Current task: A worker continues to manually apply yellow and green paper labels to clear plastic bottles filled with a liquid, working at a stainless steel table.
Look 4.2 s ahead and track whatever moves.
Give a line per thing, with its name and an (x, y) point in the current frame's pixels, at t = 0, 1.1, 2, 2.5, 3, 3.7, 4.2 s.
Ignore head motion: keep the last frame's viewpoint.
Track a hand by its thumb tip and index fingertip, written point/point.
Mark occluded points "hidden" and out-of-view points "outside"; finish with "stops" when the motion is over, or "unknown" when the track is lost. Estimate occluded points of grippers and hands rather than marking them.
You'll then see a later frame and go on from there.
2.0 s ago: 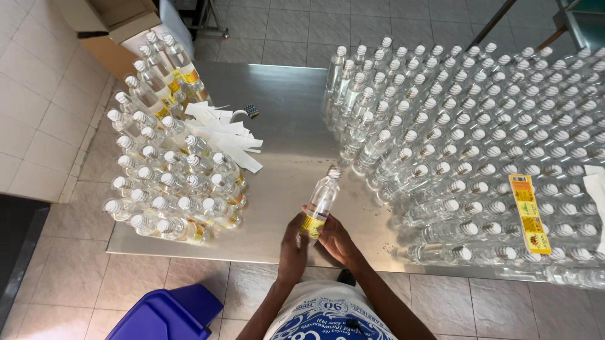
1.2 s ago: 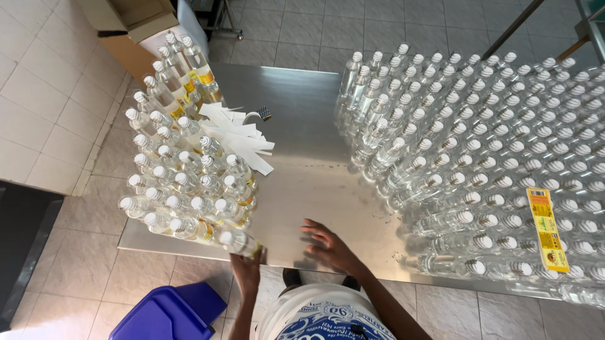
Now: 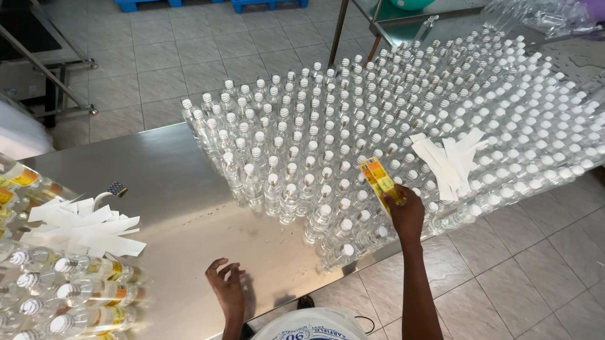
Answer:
clear white-capped bottle: (288, 205) (288, 205) (288, 205) (287, 207) (227, 277) (226, 289) (226, 289)
yellow and green label: (382, 184) (261, 254) (223, 275) (200, 290) (200, 296) (221, 285) (241, 279)
yellow and green label: hidden (279, 234) (382, 194) stops
white backing paper strip: hidden hidden hidden hidden hidden (225, 283) (245, 277)
left hand: (235, 274)/(228, 269) (264, 252)/(263, 246) (221, 260)/(234, 249) (199, 282)/(201, 279) (203, 287)/(199, 273) (229, 275)/(240, 271) (232, 257)/(237, 257)
right hand: (386, 202)/(397, 192) (291, 250)/(290, 248) (308, 241)/(311, 233) (275, 222)/(300, 208) (225, 288)/(245, 274) (234, 257)/(234, 240) (244, 258)/(246, 237)

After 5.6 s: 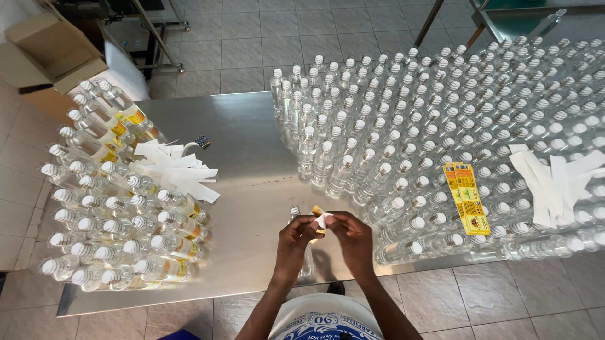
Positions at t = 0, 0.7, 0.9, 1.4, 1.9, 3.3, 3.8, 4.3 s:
yellow and green label: (320, 221) (314, 238) (312, 242) (308, 228) (307, 220) (320, 237) (310, 235) (309, 251)
white backing paper strip: (321, 221) (315, 241) (312, 247) (305, 232) (296, 224) (186, 173) hidden hidden
left hand: (317, 228)/(321, 225) (305, 221)/(310, 214) (302, 223)/(301, 213) (316, 243)/(315, 215) (276, 219)/(283, 214) (216, 169)/(230, 156) (287, 251)/(299, 254) (302, 259)/(297, 262)
right hand: (329, 226)/(327, 221) (340, 224)/(338, 213) (324, 226)/(321, 221) (315, 233)/(313, 228) (323, 233)/(320, 229) (358, 245)/(357, 234) (340, 238)/(337, 235) (331, 251)/(334, 248)

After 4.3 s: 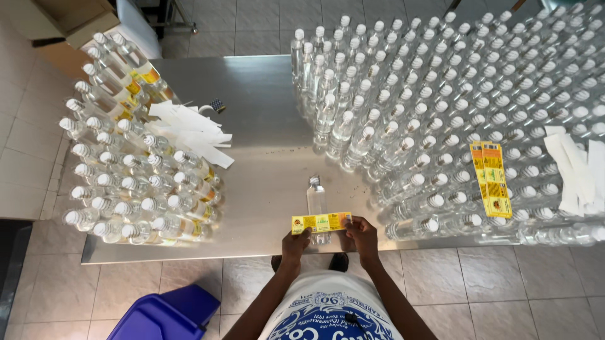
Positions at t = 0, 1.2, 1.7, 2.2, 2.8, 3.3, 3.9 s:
clear white-capped bottle: (318, 210) (318, 210) (318, 210) (318, 210) (323, 209) (305, 205) (316, 186)
yellow and green label: (321, 223) (322, 227) (322, 227) (319, 225) (311, 225) (295, 219) (306, 205)
left hand: (313, 231)/(308, 233) (315, 233)/(309, 234) (316, 232)/(310, 233) (314, 232)/(307, 233) (315, 231)/(308, 231) (303, 225)/(298, 228) (323, 239)/(300, 211)
right hand: (344, 224)/(346, 222) (343, 227)/(346, 225) (343, 226)/(346, 225) (342, 227)/(353, 217) (316, 229)/(331, 214) (302, 222)/(302, 213) (309, 221)/(314, 195)

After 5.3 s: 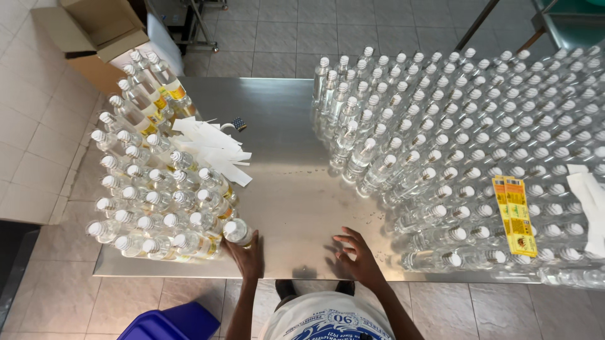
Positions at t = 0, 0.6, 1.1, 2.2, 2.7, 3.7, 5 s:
clear bottle with yellow label: (199, 244) (197, 242) (201, 228) (203, 205) stops
clear white-capped bottle: (238, 233) (227, 229) (231, 225) (227, 206) stops
yellow and green label: (245, 241) (240, 213) stops
yellow and green label: (519, 216) (519, 216) (519, 216) (519, 216) (524, 203) (532, 197) (361, 225)
left hand: (257, 235)/(225, 232) (232, 248)/(190, 256) (216, 241)/(200, 238) (285, 235)/(285, 232) (350, 244)/(354, 241) (336, 248)/(340, 244) (349, 233)/(354, 230)
right hand: (337, 257)/(334, 242) (281, 261)/(275, 228) (227, 247)/(230, 208) (341, 245)/(337, 230) (510, 221)/(520, 214) (526, 211)/(527, 209) (354, 240)/(357, 221)

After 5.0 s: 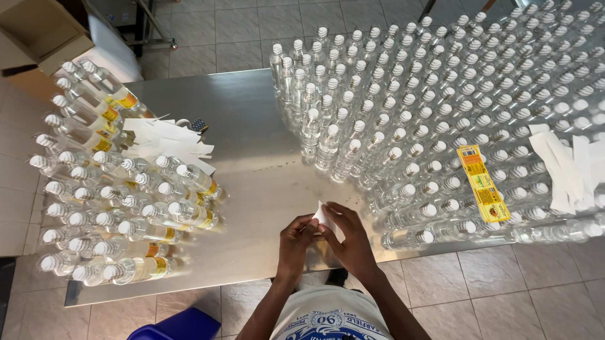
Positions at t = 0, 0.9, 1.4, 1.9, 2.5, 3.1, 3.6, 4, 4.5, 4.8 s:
yellow and green label: (322, 221) (333, 233) (309, 215) (310, 222) (317, 232) (305, 209) (324, 219) (318, 221) (331, 216) (320, 203)
white backing paper strip: (322, 219) (328, 226) (304, 215) (309, 224) (318, 227) (312, 223) (318, 222) (320, 231) (330, 220) (303, 210)
left hand: (317, 227)/(322, 222) (324, 233)/(325, 229) (273, 216)/(275, 211) (304, 214)/(305, 207) (310, 220)/(317, 214) (264, 223)/(266, 221) (297, 217)/(291, 202) (320, 248)/(320, 227) (337, 249)/(322, 222) (317, 236)/(311, 228)
right hand: (323, 234)/(324, 214) (333, 229)/(327, 227) (353, 231)/(352, 231) (321, 219)/(318, 216) (325, 221)/(319, 218) (343, 218)/(338, 211) (339, 220)/(335, 214) (337, 223)/(332, 219) (342, 222)/(339, 215) (332, 225)/(330, 213)

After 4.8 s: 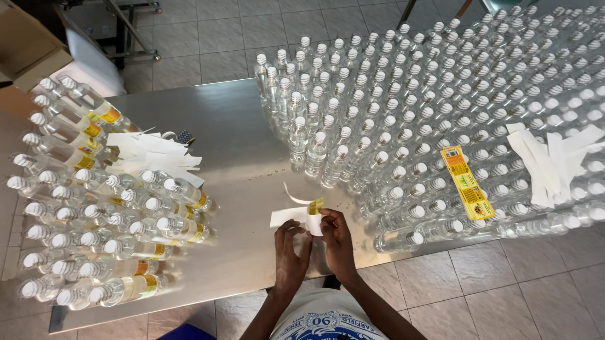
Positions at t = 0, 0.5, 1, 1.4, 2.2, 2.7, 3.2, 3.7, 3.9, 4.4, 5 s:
clear white-capped bottle: (335, 167) (335, 167) (334, 170) (287, 243) (248, 247) (205, 277) stops
yellow and green label: (312, 210) (292, 222) (263, 237) (264, 257) (283, 247) (279, 241) (302, 215) (279, 230) (279, 233) (278, 246) (274, 244)
white backing paper strip: (295, 217) (285, 217) hidden hidden hidden hidden (187, 269) (257, 238) (245, 240) (234, 261) (232, 258)
left hand: (310, 243)/(304, 235) (283, 241)/(279, 233) (246, 240)/(241, 235) (258, 239)/(257, 244) (253, 234)/(286, 227) (275, 252)/(284, 255) (227, 272)/(220, 283) (280, 249)/(259, 243) (279, 250)/(269, 246) (266, 256)/(262, 264) (264, 255)/(260, 265)
right hand: (325, 230)/(322, 218) (303, 240)/(298, 230) (320, 167)/(356, 162) (273, 245)/(300, 230) (297, 222)/(298, 225) (291, 221)/(292, 228) (326, 218)/(326, 219) (294, 229)/(295, 234) (298, 232)/(298, 238) (291, 247)/(298, 245) (289, 245)/(296, 244)

